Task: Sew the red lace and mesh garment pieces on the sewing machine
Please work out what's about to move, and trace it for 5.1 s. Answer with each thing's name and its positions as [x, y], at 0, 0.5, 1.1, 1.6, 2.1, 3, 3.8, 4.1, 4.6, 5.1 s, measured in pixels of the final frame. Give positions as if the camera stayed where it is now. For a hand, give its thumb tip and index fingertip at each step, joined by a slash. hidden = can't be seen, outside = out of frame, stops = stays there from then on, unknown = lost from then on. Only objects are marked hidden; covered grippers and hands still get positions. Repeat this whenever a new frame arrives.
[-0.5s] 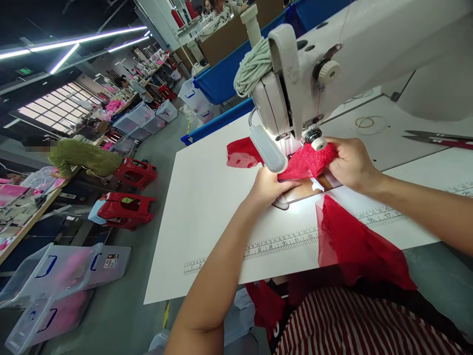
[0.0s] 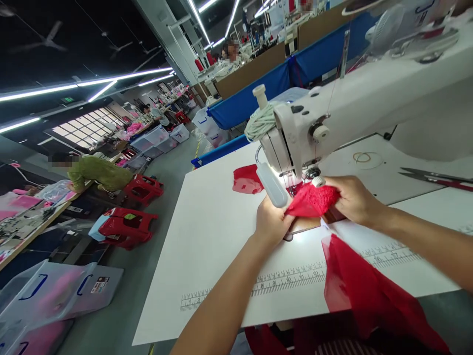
red lace and mesh piece: [313, 200] [317, 221] [316, 221] [317, 221] [317, 221] [315, 218] [316, 219] [315, 218] [315, 216] [309, 199]
left hand: [293, 206]/[292, 213] [297, 214]/[298, 213] [334, 259]/[300, 211] [332, 259]/[302, 209] [329, 253]/[301, 208] [321, 240]/[298, 205] [327, 244]/[299, 207] [326, 243]/[298, 205] [315, 228]/[298, 205] [279, 203]/[293, 203]

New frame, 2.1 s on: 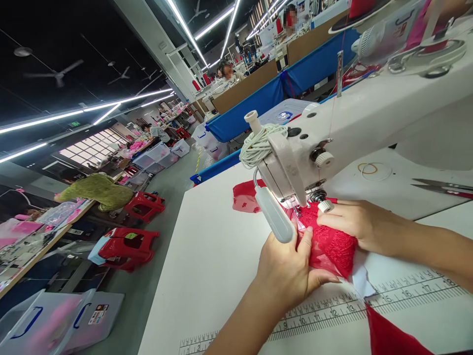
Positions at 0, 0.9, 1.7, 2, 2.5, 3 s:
red lace and mesh piece: [329, 247] [327, 242] [328, 243] [326, 242] [326, 240] [317, 220]
left hand: [348, 289]/[309, 229] [337, 271]/[305, 226] [344, 277]/[307, 229] [343, 276]/[306, 226] [327, 256]/[306, 227] [284, 226]/[299, 224]
right hand: [329, 221]/[331, 238] [338, 223]/[334, 235] [334, 223]/[334, 235] [330, 219]/[326, 231] [329, 226]/[316, 233] [329, 230]/[333, 240]

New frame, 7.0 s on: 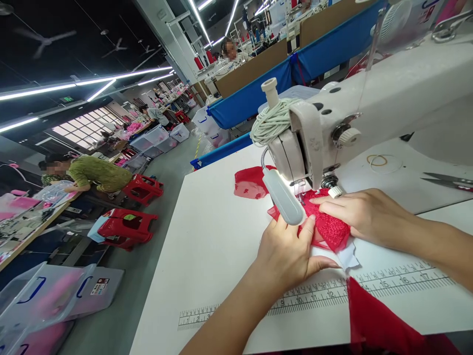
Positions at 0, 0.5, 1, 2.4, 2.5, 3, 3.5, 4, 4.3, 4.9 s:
red lace and mesh piece: [324, 223] [322, 219] [316, 213] [315, 210] [315, 210] [312, 209] [310, 207] [308, 206] [309, 205] [306, 202]
left hand: [347, 272]/[311, 218] [342, 269]/[308, 216] [304, 226]/[306, 223] [357, 272]/[320, 230] [363, 280]/[320, 227] [365, 283]/[317, 224] [350, 263]/[312, 215] [356, 277]/[312, 220] [366, 282]/[316, 219] [361, 271]/[313, 213]

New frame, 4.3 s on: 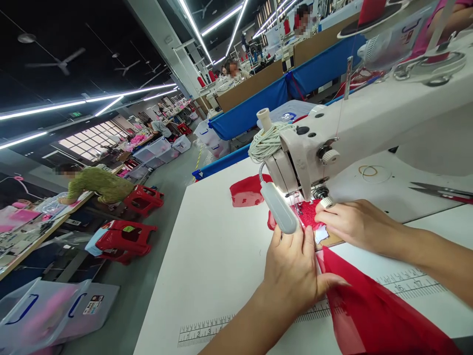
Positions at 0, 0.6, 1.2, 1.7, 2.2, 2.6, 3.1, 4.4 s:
red lace and mesh piece: [305, 215] [303, 212] [303, 210] [302, 208] [301, 206] [297, 206] [271, 202] [268, 201]
red lace and mesh piece: [368, 306] [368, 306] [365, 297] [363, 294] [366, 298] [361, 295] [355, 294] [358, 301]
left hand: [362, 289]/[313, 228] [357, 279]/[310, 223] [354, 277]/[312, 226] [354, 278]/[309, 222] [346, 269]/[309, 222] [316, 246]/[310, 230] [271, 201]/[268, 190] [297, 261]/[302, 242]
right hand: [329, 217]/[332, 230] [327, 212]/[327, 223] [324, 225]/[312, 231] [322, 222]/[313, 229] [319, 219]/[318, 231] [320, 217]/[322, 231] [333, 209]/[311, 215] [332, 211]/[308, 208]

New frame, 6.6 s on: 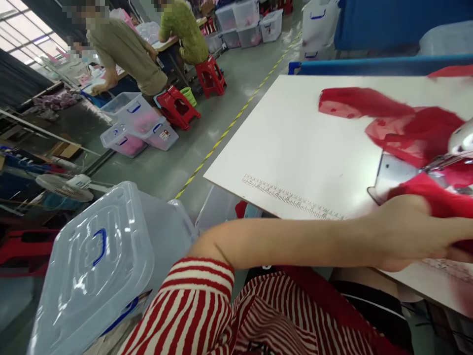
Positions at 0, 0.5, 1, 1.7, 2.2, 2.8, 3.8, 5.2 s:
red lace and mesh piece: hidden outside [448, 246] [472, 257] [435, 248] [440, 237] [444, 257] [448, 250]

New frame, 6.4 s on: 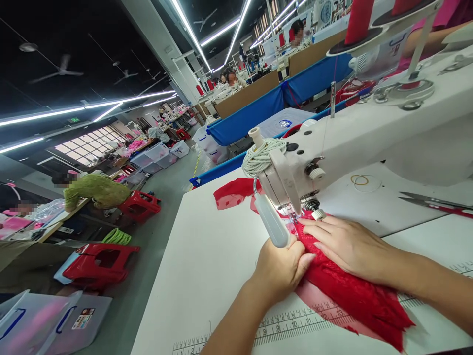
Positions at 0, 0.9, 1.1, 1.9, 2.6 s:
red lace and mesh piece: [347, 286] [346, 283] [345, 284] [343, 282] [341, 279]
left hand: [310, 254]/[299, 262] [308, 256]/[300, 235] [308, 255]/[301, 236] [306, 252]/[300, 234] [304, 250]/[300, 231]

